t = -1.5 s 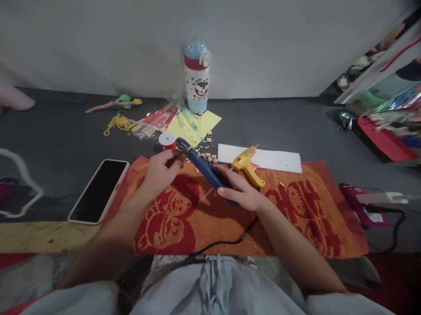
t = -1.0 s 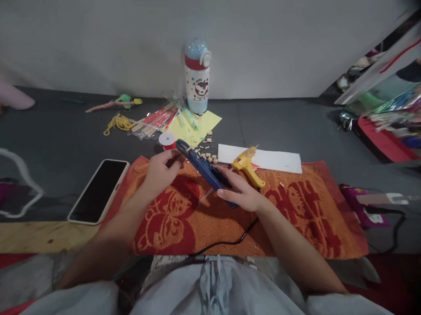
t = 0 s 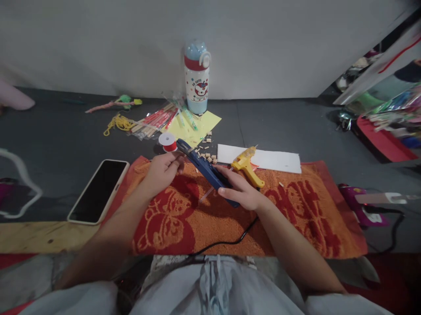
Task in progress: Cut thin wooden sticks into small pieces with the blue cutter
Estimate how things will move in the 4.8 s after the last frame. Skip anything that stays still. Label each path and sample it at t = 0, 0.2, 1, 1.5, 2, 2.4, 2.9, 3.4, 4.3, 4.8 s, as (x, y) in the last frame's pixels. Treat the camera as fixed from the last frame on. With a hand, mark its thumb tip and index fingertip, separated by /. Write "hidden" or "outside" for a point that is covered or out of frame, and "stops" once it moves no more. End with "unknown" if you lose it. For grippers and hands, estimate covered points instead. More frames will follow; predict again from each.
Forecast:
blue cutter: (207, 171) (207, 172) (206, 172) (205, 171) (208, 162) (200, 164) (199, 164) (198, 164) (199, 164) (202, 167)
thin wooden stick: (178, 157) (178, 159) (178, 159) (177, 158) (180, 151) (155, 161) (156, 159) (156, 159) (158, 165) (171, 154)
left hand: (182, 157)/(182, 168) (184, 158)/(183, 167) (184, 157)/(182, 169) (183, 157)/(181, 169) (184, 161)/(185, 158) (213, 180)/(212, 168) (214, 181)/(209, 169) (213, 180)/(208, 170) (211, 177)/(209, 169) (180, 154)/(182, 148)
right hand: (216, 191)/(208, 165) (217, 191)/(208, 166) (215, 192)/(208, 167) (215, 189)/(207, 170) (215, 181)/(210, 164) (210, 189)/(201, 168) (208, 188)/(200, 166) (208, 188)/(200, 167) (204, 199)/(202, 168) (209, 201)/(208, 165)

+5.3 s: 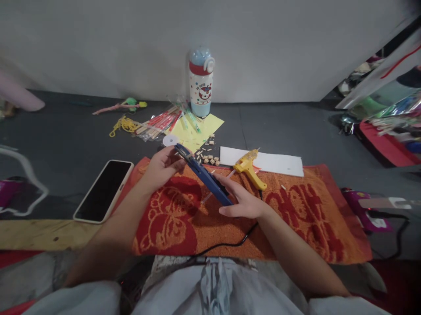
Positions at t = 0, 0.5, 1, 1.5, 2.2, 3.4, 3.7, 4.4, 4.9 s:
left hand: (190, 160)/(188, 155) (186, 156)/(185, 161) (186, 156)/(185, 167) (185, 156)/(184, 163) (183, 156)/(183, 163) (182, 155)/(184, 160) (184, 155)/(185, 160) (185, 156)/(184, 168) (185, 156)/(183, 162)
right hand: (216, 212)/(206, 176) (220, 202)/(209, 180) (217, 200)/(208, 181) (210, 197)/(207, 169) (210, 197)/(206, 174) (211, 196)/(206, 172) (210, 196)/(205, 174) (211, 199)/(207, 171) (210, 195)/(207, 173)

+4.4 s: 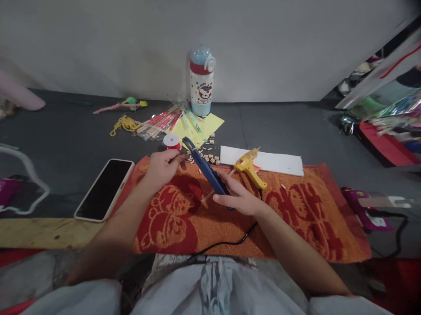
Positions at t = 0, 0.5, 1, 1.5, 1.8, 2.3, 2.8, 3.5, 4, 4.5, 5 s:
left hand: (185, 155)/(184, 167) (185, 155)/(184, 161) (183, 154)/(182, 161) (183, 154)/(183, 161) (185, 154)/(184, 161) (179, 158)/(186, 163) (180, 158)/(185, 164) (181, 156)/(186, 157) (182, 155)/(185, 160) (182, 155)/(181, 165) (180, 156)/(181, 162)
right hand: (211, 197)/(207, 170) (210, 194)/(207, 172) (212, 194)/(207, 173) (216, 195)/(211, 185) (224, 193)/(214, 190) (211, 201)/(210, 167) (210, 198)/(211, 166) (211, 197)/(209, 167) (212, 194)/(208, 169) (213, 192)/(208, 171) (215, 192)/(208, 176)

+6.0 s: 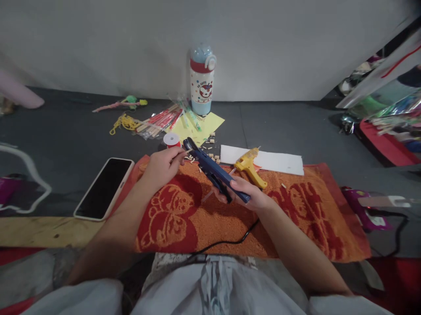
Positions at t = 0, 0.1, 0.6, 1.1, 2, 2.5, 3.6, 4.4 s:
blue cutter: (214, 170) (214, 170) (210, 169) (210, 162) (203, 171) (205, 166) stops
thin wooden stick: (182, 153) (182, 153) (180, 152) (163, 147) (182, 161) (151, 147) (179, 174) (176, 171)
left hand: (185, 154)/(185, 158) (185, 153)/(185, 157) (182, 152)/(182, 157) (171, 144)/(170, 146) (185, 160)/(190, 157) (170, 140)/(172, 140) (189, 158)/(176, 160) (189, 158)/(180, 159)
right hand: (231, 183)/(218, 189) (230, 183)/(219, 191) (222, 187)/(217, 189) (215, 188)/(215, 166) (210, 194)/(216, 164) (211, 195)/(219, 164) (208, 197)/(213, 164) (211, 196)/(211, 166)

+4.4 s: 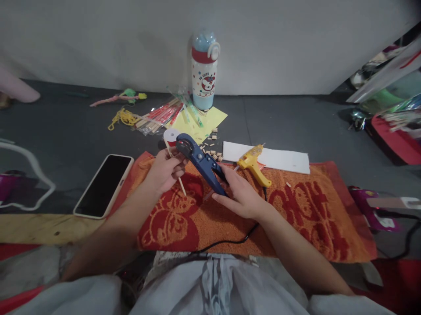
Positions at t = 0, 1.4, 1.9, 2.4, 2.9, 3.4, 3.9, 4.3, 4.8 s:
blue cutter: (204, 164) hidden (205, 166) (203, 164) (204, 162) (216, 154) (217, 162) (211, 170) (210, 172)
thin wooden stick: (176, 169) (168, 162) (177, 171) (175, 167) (175, 167) (175, 168) (177, 169) (178, 147) hidden
left hand: (191, 155)/(181, 157) (188, 147)/(184, 149) (191, 152)/(180, 153) (191, 154)/(179, 155) (189, 154)/(180, 152) (189, 148)/(186, 150) (188, 148)/(189, 150) (183, 147)/(188, 150) (185, 157)/(186, 165)

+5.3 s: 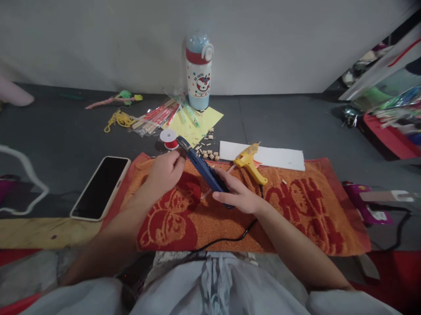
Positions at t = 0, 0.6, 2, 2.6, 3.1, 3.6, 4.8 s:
blue cutter: (205, 170) (204, 170) (203, 160) (201, 160) (200, 160) (201, 161) (204, 169)
thin wooden stick: hidden hidden (163, 149) (161, 152) (160, 155) (161, 160) (174, 155)
left hand: (182, 156)/(182, 166) (182, 158)/(180, 167) (216, 180)/(212, 164) (216, 179)/(210, 166) (217, 177)/(210, 166) (220, 183)/(213, 167) (188, 154)/(190, 146)
right hand: (211, 195)/(206, 170) (211, 195)/(206, 170) (208, 189)/(202, 163) (207, 190)/(202, 166) (207, 188)/(200, 167) (205, 193)/(200, 172) (209, 201)/(205, 176)

